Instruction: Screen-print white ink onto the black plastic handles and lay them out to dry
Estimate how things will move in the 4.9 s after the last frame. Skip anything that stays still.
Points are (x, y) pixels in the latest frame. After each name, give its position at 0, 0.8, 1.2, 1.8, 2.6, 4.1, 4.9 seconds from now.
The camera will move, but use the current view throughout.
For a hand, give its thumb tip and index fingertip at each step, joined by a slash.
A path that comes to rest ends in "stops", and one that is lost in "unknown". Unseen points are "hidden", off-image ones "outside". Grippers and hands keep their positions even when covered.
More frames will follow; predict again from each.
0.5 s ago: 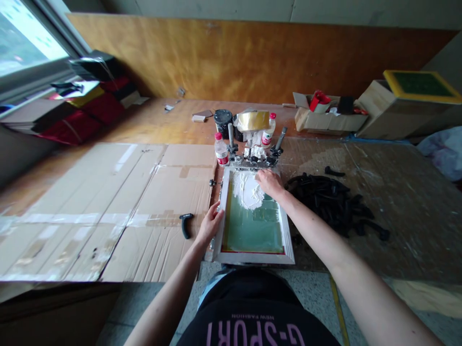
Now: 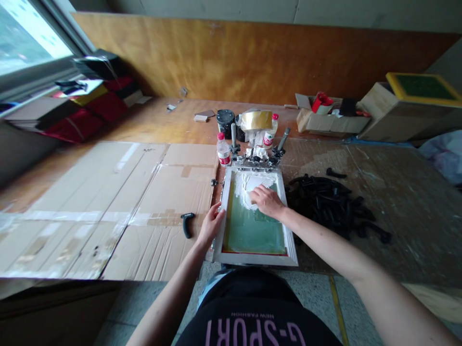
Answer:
screen-printing frame with green mesh: (256, 218) (274, 168) (261, 166) (261, 166) (256, 217) (271, 171) (249, 166)
small wooden squeegee: (254, 197) (261, 150) stops
black plastic handle: hidden (258, 197) (210, 213) (188, 224) stops
black plastic handle: hidden hidden hidden (284, 195) hidden (258, 198) hidden
left hand: (224, 210)/(222, 204) (215, 171)/(226, 171) (213, 215)/(217, 223) unknown
right hand: (256, 200)/(255, 202) (265, 198)/(266, 191) (259, 217)/(254, 218) (282, 199)/(283, 195) (275, 174)/(276, 161) (267, 194)/(267, 187) (320, 206)/(323, 205)

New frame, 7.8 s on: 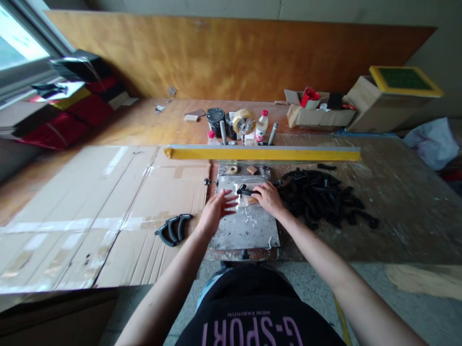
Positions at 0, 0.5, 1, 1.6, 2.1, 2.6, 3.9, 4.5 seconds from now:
screen-printing frame with green mesh: (258, 153) (258, 153) (258, 153) (257, 179) (259, 184) (250, 210) (264, 157) (257, 156)
small wooden squeegee: (250, 141) (250, 141) (250, 141) (250, 141) (250, 141) (248, 170) (253, 147) (253, 147)
black plastic handle: (247, 191) (154, 252) (154, 242) stops
black plastic handle: hidden (311, 201) (263, 188) hidden hidden hidden (251, 194) (146, 249)
left hand: (223, 187)/(230, 189) (158, 245)/(165, 253) (182, 193)/(184, 201) (194, 169)/(211, 174) (193, 172)/(209, 175) (220, 211)/(216, 202) (196, 163)/(212, 163) (156, 245)/(172, 246)
right hand: (250, 199)/(250, 195) (308, 200)/(306, 194) (269, 192)/(266, 188) (246, 202)/(244, 193) unknown

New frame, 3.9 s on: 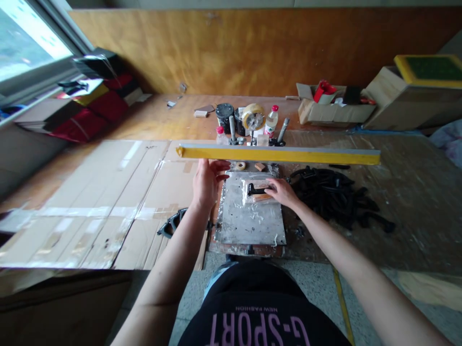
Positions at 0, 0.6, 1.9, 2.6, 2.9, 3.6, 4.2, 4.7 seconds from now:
black plastic handle: (175, 221) (175, 221) (143, 217) (129, 207) (130, 205) (134, 205) (134, 203) (124, 193)
black plastic handle: (183, 213) (183, 213) (146, 215) (132, 204) (132, 203) (137, 205) (137, 203) (123, 193)
black plastic handle: (168, 227) (168, 227) (138, 220) (125, 207) (127, 205) (131, 205) (131, 203) (121, 193)
black plastic handle: (163, 233) (163, 233) (143, 226) (134, 214) (137, 211) (139, 211) (139, 209) (129, 201)
black plastic handle: (258, 190) (158, 238) (150, 235) (148, 226) (151, 223) (153, 223) (153, 222) (143, 216)
black plastic handle: hidden (295, 183) (259, 190) stops
left hand: (206, 157)/(221, 158) (167, 235)/(181, 237) (178, 228)/(179, 224) (171, 226)/(172, 213) (173, 225)/(174, 212) (182, 228)/(176, 218) (181, 224)/(176, 221) (173, 216)/(167, 214)
right hand: (270, 187)/(270, 180) (302, 187)/(291, 183) (193, 224)/(190, 221) (184, 224)/(187, 221) (183, 224)/(185, 221) (183, 224)/(183, 221) (182, 223)/(183, 220) (176, 224)/(174, 215)

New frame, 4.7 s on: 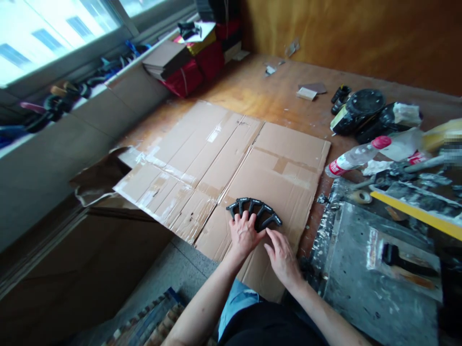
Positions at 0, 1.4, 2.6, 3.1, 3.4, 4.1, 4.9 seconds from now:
black plastic handle: (263, 213) (283, 162) stops
black plastic handle: (271, 221) (285, 173) stops
black plastic handle: (253, 207) (278, 155) stops
black plastic handle: (243, 206) (270, 151) stops
black plastic handle: (232, 210) (261, 152) stops
left hand: (264, 227)/(255, 219) (277, 175)/(278, 166) (277, 176)/(274, 167) (279, 176)/(274, 166) (279, 174)/(274, 166) (278, 172)/(276, 157) (280, 176)/(276, 161)
right hand: (268, 242)/(266, 228) (259, 217)/(257, 202) stops

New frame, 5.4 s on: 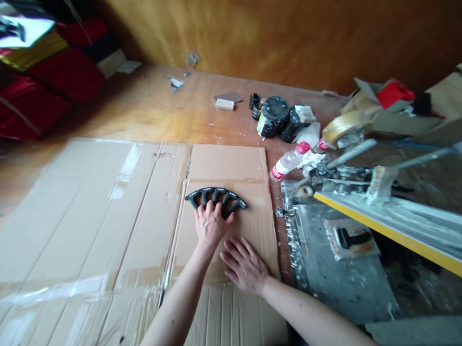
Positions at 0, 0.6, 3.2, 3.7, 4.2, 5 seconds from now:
screen-printing frame with green mesh: (397, 223) (397, 223) hidden outside outside outside
black plastic handle: (227, 200) (226, 227) hidden (221, 229) stops
black plastic handle: (235, 206) (235, 227) hidden (230, 228) stops
black plastic handle: (217, 195) (215, 224) hidden (212, 231) stops
black plastic handle: (205, 196) (203, 230) hidden (204, 237) stops
black plastic handle: (193, 201) (192, 240) hidden (196, 245) stops
clear plastic bottle with red cap: (289, 161) (289, 161) (289, 161) (289, 161) (289, 160) (295, 189)
white tissue: hidden hidden (397, 174) (412, 259) (386, 265) (344, 275)
left hand: (231, 213)/(221, 208) (239, 244)/(224, 236) unknown
right hand: (227, 274)/(220, 255) (257, 314)/(255, 308) (413, 172)/(388, 173) (431, 257)/(407, 246) unknown

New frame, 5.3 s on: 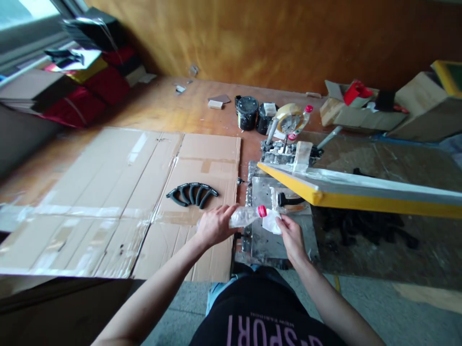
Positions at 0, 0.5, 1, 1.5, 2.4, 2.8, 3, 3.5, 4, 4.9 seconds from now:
clear plastic bottle with red cap: (244, 216) (251, 233) (245, 234) (233, 204) (245, 144) stops
white tissue: (272, 222) (282, 230) (274, 227) (260, 220) (262, 233) (244, 230) (237, 231) (240, 229) (236, 228) (231, 225)
left hand: (235, 225)/(237, 206) (247, 239)/(250, 223) (238, 241)/(242, 224) (233, 215)/(230, 202) (246, 156)/(239, 145) (206, 201)/(198, 193) (205, 200)/(199, 191) (198, 205)/(196, 194) (200, 206)/(198, 198) (200, 206)/(199, 202)
right hand: (275, 217)/(272, 216) (287, 227)/(278, 225) (279, 225)/(271, 223) (267, 215)/(262, 212) (266, 230)/(267, 226) (246, 225)/(247, 223) (239, 225)/(240, 223) (240, 223)/(242, 221) (236, 222)/(238, 221) (230, 219)/(234, 219)

